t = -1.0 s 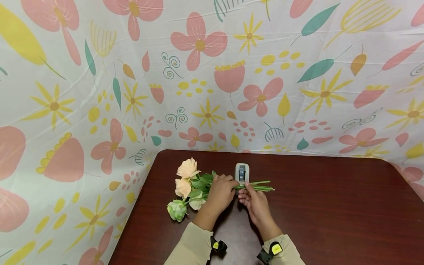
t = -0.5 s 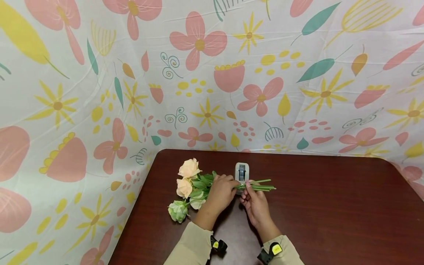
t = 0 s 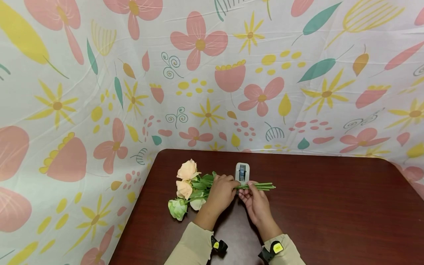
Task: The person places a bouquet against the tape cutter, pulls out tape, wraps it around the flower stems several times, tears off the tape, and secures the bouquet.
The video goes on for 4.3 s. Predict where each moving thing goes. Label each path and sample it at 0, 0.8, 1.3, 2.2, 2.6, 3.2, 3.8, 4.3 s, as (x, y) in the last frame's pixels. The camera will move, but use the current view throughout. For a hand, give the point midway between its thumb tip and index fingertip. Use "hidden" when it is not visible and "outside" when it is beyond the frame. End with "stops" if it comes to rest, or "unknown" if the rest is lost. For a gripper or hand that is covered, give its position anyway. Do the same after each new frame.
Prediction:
right hand: (255, 182) (255, 184) (256, 186) (257, 185) (258, 185) (259, 185) (275, 175) (253, 184)

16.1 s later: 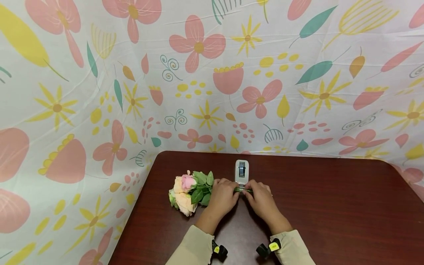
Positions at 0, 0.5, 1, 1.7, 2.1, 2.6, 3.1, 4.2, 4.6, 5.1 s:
bouquet of pastel roses: (202, 190) (202, 190) (202, 191) (202, 194) (200, 196) (200, 199) (199, 198) (201, 192) stops
left hand: (246, 190) (246, 190) (246, 190) (245, 196) (245, 200) (245, 204) (244, 201) (244, 197) stops
right hand: (252, 190) (251, 191) (251, 191) (252, 196) (253, 200) (252, 204) (251, 199) stops

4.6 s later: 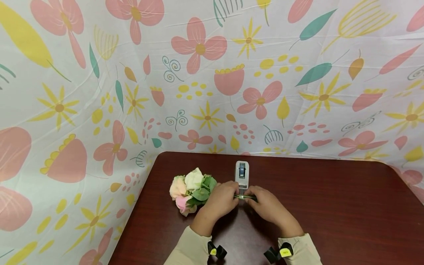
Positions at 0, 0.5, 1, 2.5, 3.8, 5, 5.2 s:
bouquet of pastel roses: (201, 192) (201, 193) (202, 192) (203, 189) (206, 184) (202, 191) (202, 191)

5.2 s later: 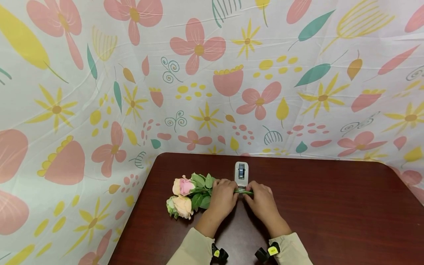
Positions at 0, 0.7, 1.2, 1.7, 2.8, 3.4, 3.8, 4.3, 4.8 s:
left hand: (245, 192) (245, 194) (244, 197) (244, 201) (245, 202) (244, 200) stops
right hand: (253, 193) (253, 195) (254, 198) (255, 202) (251, 200) (250, 199) stops

